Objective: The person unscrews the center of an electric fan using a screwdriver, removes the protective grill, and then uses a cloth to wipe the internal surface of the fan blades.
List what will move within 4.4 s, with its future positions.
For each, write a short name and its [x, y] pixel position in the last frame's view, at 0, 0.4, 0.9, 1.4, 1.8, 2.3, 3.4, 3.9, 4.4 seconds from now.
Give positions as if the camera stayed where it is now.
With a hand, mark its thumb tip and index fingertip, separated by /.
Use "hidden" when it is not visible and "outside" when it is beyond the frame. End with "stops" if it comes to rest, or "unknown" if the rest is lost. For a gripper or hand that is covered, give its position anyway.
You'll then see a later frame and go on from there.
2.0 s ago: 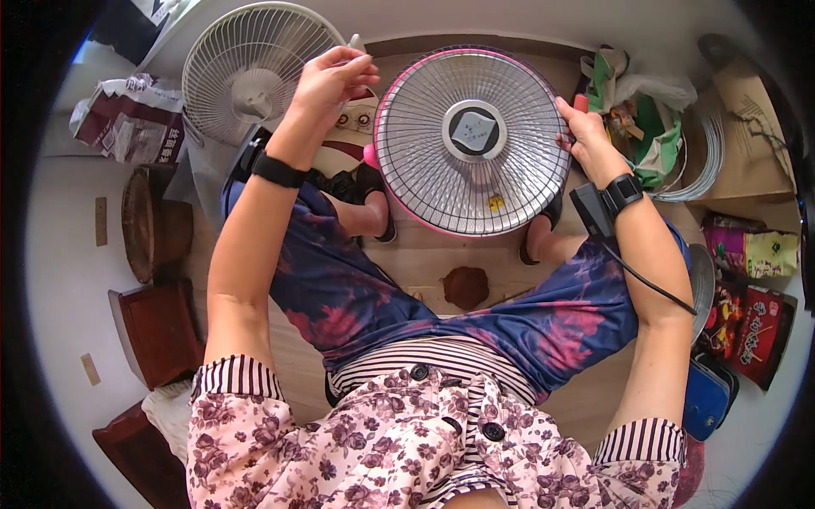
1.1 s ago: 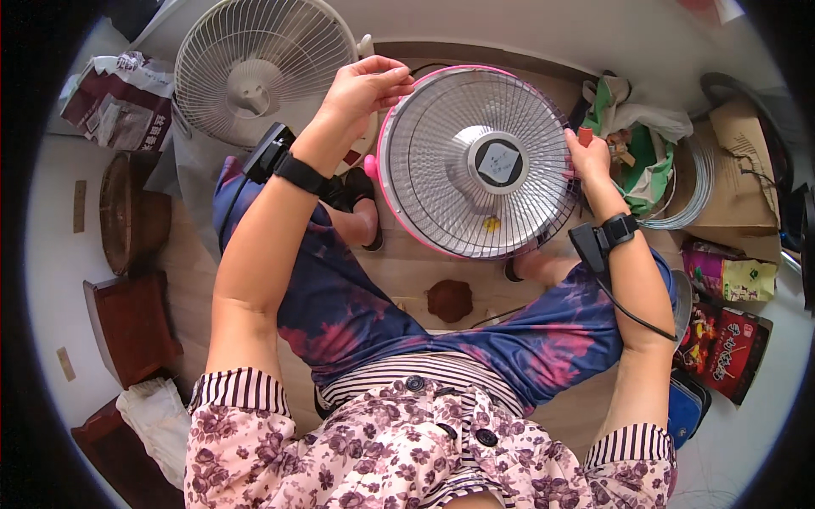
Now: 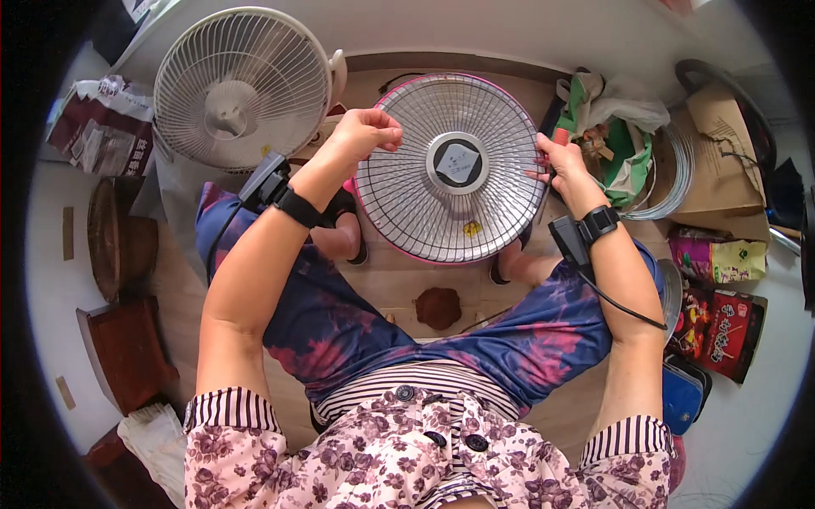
screwdriver with red and black handle: [559, 145] [545, 135] [541, 147] [543, 146] [544, 147] [550, 157] [540, 152] stops

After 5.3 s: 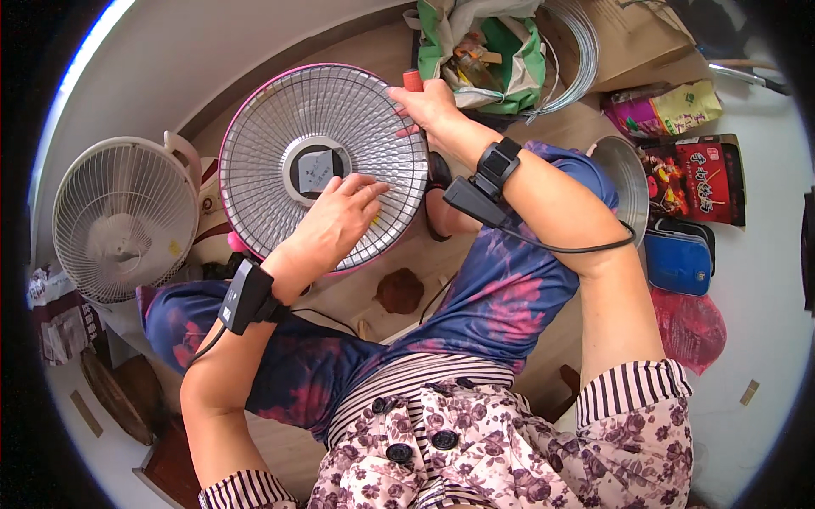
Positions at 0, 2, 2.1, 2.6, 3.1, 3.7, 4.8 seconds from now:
screwdriver with red and black handle: [414, 88] [438, 136] [439, 137] [441, 134] [441, 125] [433, 118] [430, 116]
left hand: [364, 220]/[375, 202] [345, 220]/[349, 212] [346, 219]/[347, 213] [245, 166]/[236, 161] [241, 169]/[234, 168] [243, 176]/[239, 174] [245, 176]/[239, 175]
right hand: [386, 95]/[395, 101] [419, 140]/[422, 141] [420, 141]/[423, 142] [420, 138]/[420, 140] [419, 125]/[417, 123] [408, 119]/[409, 118] [408, 121]/[407, 120]

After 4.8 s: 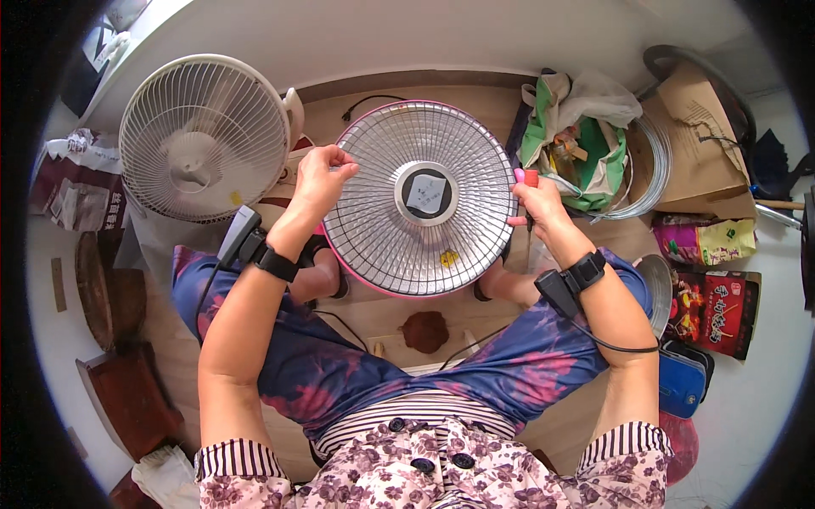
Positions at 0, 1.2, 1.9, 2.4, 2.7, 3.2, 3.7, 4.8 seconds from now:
screwdriver with red and black handle: [530, 188] [496, 115] [472, 144] [452, 146] [444, 162] [424, 173] stops
small metal screw: hidden [386, 147] [381, 153] [374, 146] [365, 144] [356, 140] [358, 133] [361, 131]
left hand: [354, 166]/[346, 162] [375, 143]/[384, 135] [373, 149]/[384, 141] [367, 140]/[373, 132] [356, 138]/[359, 134] [346, 131]/[353, 130] [350, 127]/[355, 127] [348, 123]/[356, 123]
right hand: [511, 185]/[509, 183] [539, 97]/[518, 101] [497, 126]/[481, 126] [473, 139]/[462, 131] [455, 169]/[446, 150] [433, 182]/[437, 177] [440, 176]/[430, 193] [433, 186]/[426, 199]

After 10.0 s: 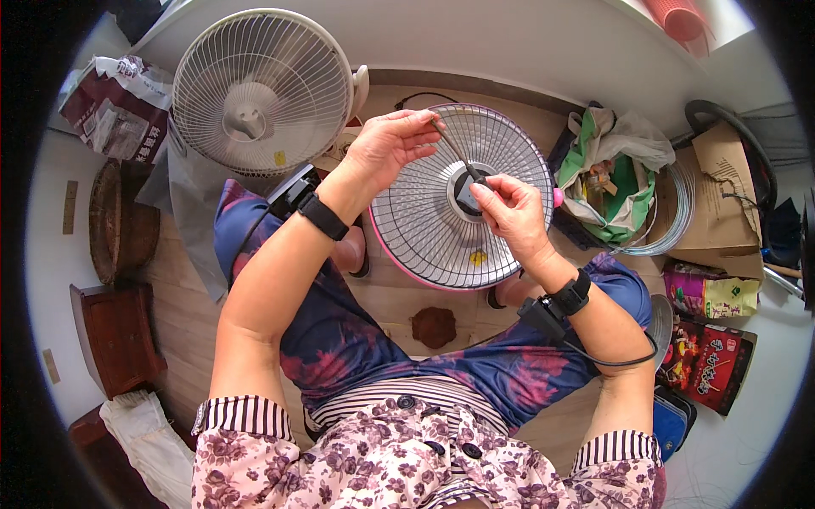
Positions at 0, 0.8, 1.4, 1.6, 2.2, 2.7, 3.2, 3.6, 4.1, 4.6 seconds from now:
left hand: [422, 110]/[434, 114] [426, 114]/[440, 116] [422, 105]/[437, 112] [420, 107]/[437, 115] [417, 114]/[423, 106] [424, 117]/[429, 114] [413, 122]/[419, 120] [414, 132]/[417, 132] [424, 128]/[429, 129] [420, 131]/[425, 131]
right hand: [476, 185]/[476, 186] [475, 187]/[478, 185] [473, 188]/[478, 174] [473, 190]/[478, 175] [475, 192]/[480, 179] [474, 190]/[474, 181] [462, 196]/[467, 170] [461, 190]/[464, 156] [464, 194]/[467, 169] [461, 192]/[465, 174]

